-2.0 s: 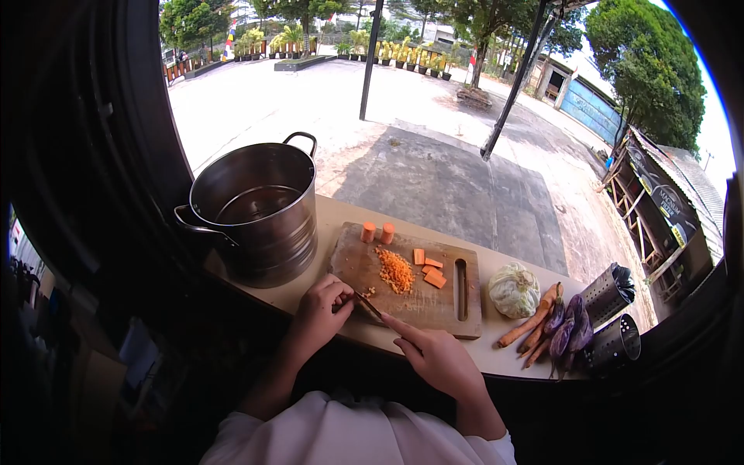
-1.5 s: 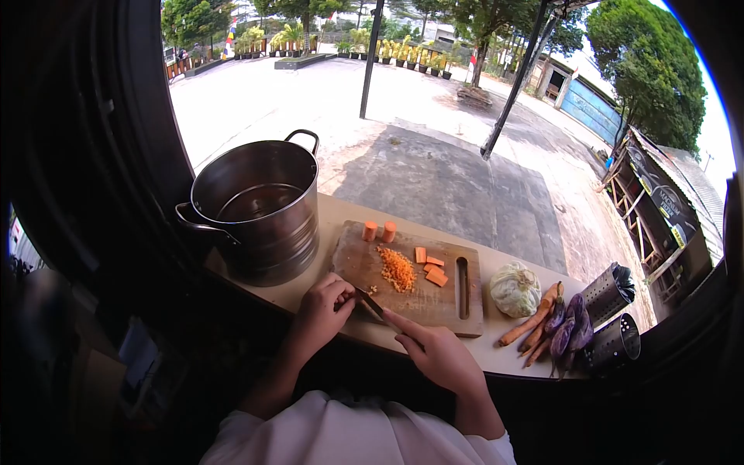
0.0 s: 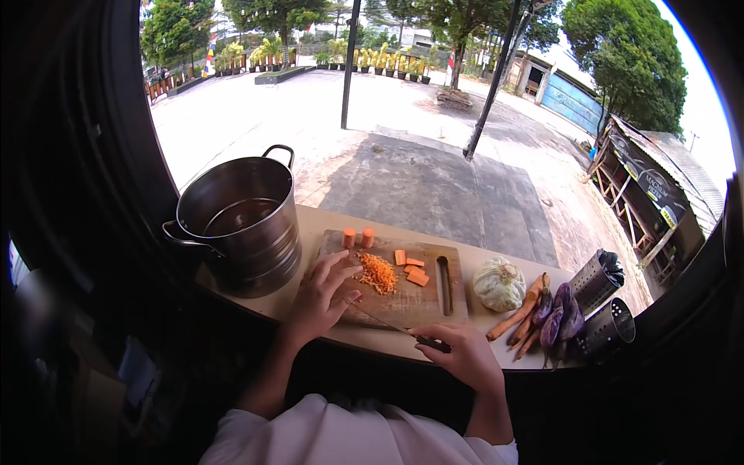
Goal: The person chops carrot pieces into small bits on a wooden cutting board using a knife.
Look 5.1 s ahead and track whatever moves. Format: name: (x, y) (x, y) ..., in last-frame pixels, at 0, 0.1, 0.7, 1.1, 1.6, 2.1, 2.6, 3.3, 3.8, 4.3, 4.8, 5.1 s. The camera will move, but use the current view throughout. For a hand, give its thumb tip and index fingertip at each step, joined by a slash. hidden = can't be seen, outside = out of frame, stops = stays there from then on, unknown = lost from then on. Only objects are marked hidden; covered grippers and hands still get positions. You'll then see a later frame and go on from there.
kitchen knife: (398, 329) (389, 330) (405, 288) (420, 276) (445, 243) (447, 246) (434, 251) (394, 283) (407, 295) (403, 291) (403, 279) (378, 300)
carrot slab (cut into strips): (400, 257) (400, 257) (400, 257) (400, 257) (402, 257) (401, 258) (370, 260) (347, 301) (355, 303) stops
left hand: (360, 295)/(359, 270) (344, 286)/(348, 267) (372, 291)/(381, 279) (358, 272)/(357, 269) (400, 262)/(397, 255) (402, 257)/(397, 254) (362, 255)/(364, 250) (339, 293)/(340, 285) (344, 303)/(348, 298) (345, 308)/(352, 297) (356, 322)/(356, 305) (359, 327)/(353, 305)
right hand: (418, 349)/(413, 332) (408, 348)/(400, 331) (421, 300)/(411, 285) (438, 290)/(432, 276) (453, 262)/(456, 253) (454, 264)/(457, 256) (444, 272)/(447, 262) (409, 299)/(407, 281) (426, 309)/(427, 297) (422, 303)/(423, 293) (422, 301)/(421, 286) (406, 328)/(388, 299)

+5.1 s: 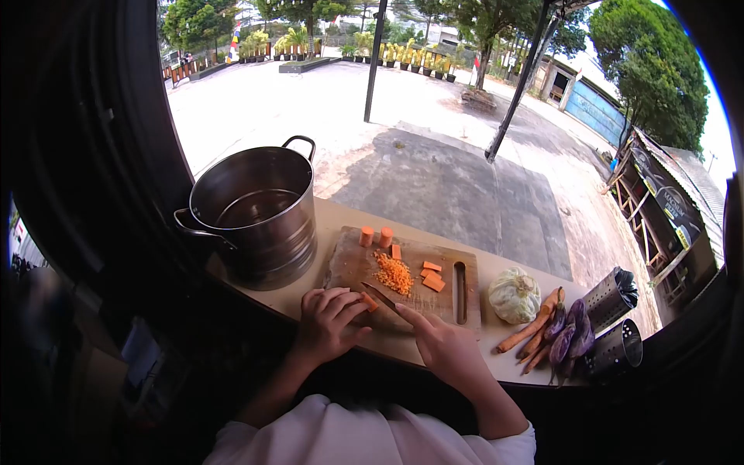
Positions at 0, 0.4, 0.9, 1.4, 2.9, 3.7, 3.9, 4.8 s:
kitchen knife: (392, 305) (383, 312) (378, 311) (376, 308) (402, 304) (386, 317) (381, 315) (378, 317)
left hand: (370, 329)/(366, 306) (370, 328)/(362, 306) (366, 327)/(360, 308) (365, 325)/(360, 307) (394, 312)/(390, 279) (365, 304)/(358, 279) (360, 314)/(354, 302) (360, 316)/(355, 303)
right hand: (418, 335)/(402, 304) (418, 353)/(395, 312) (415, 361)/(388, 317) (412, 358)/(388, 312) (430, 336)/(402, 305) (415, 349)/(397, 319) (411, 350)/(395, 319) (418, 355)/(391, 312)

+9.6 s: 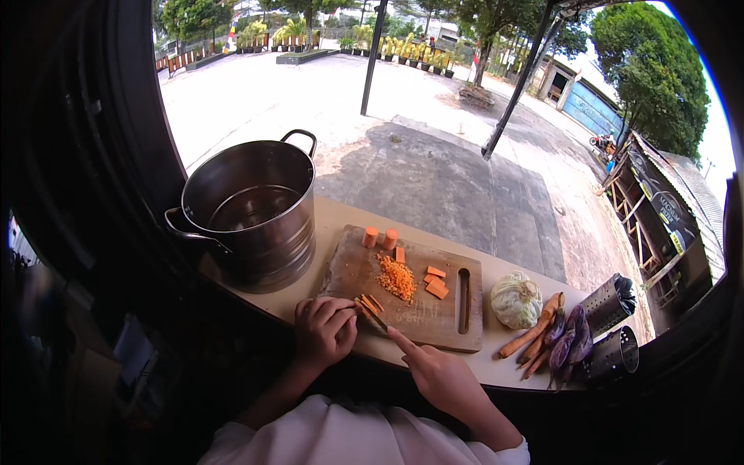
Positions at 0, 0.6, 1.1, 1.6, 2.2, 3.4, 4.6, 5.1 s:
kitchen knife: (379, 324) (376, 319) (373, 318) (375, 320) (371, 317) (459, 301) stops
left hand: (353, 319)/(355, 312) (353, 318)/(357, 311) (352, 319)/(354, 313) (352, 319)/(354, 312) (352, 319)/(354, 312) (356, 309)/(351, 299) (359, 301)/(353, 294) (372, 310)/(368, 301)
right hand: (411, 366)/(395, 325) (404, 358)/(389, 318) (402, 358)/(387, 320) (399, 360)/(389, 322) (405, 365)/(385, 318) (452, 331)/(462, 305) (451, 337)/(461, 308) (450, 339)/(461, 309)

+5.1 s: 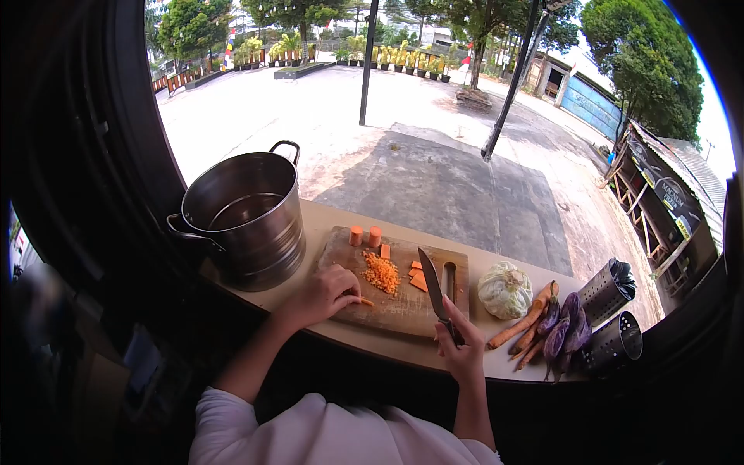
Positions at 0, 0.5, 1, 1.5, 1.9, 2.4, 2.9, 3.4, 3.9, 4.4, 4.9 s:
kitchen knife: (437, 294) (435, 295) (433, 296) (428, 298) (392, 321) (379, 315) (378, 314) stops
carrot slab (cut into strips): (360, 301) (343, 288) (347, 293) (356, 303) stops
left hand: (357, 302)/(352, 294) (343, 288)/(335, 280) (341, 296)/(336, 288) (355, 310)/(349, 303) (358, 309)/(357, 300) (355, 309)/(355, 302) stops
right hand: (433, 329)/(441, 298) (432, 329)/(439, 300) (431, 329)/(439, 299) (429, 330)/(434, 299) (414, 355)/(398, 323) (406, 349)/(389, 320) (407, 351)/(390, 321) (406, 351)/(388, 319) (402, 350)/(384, 318) stops

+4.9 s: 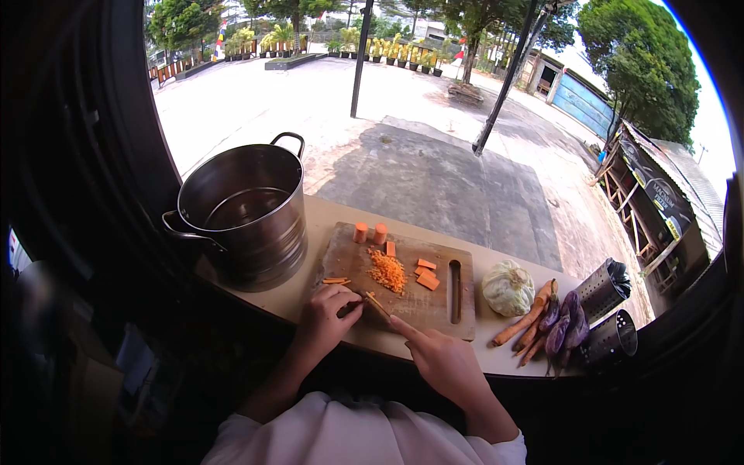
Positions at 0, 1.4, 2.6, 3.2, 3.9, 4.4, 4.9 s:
kitchen knife: (384, 314) (376, 312) (379, 317) (377, 319) (369, 315) stops
left hand: (358, 307)/(357, 301) (355, 308)/(354, 300) (358, 320)/(351, 309) (357, 319)/(351, 308) (352, 319)/(348, 310) stops
right hand: (411, 348)/(395, 317) (405, 349)/(388, 315) (405, 350)/(389, 318) (406, 354)/(390, 323) (398, 351)/(381, 316) stops

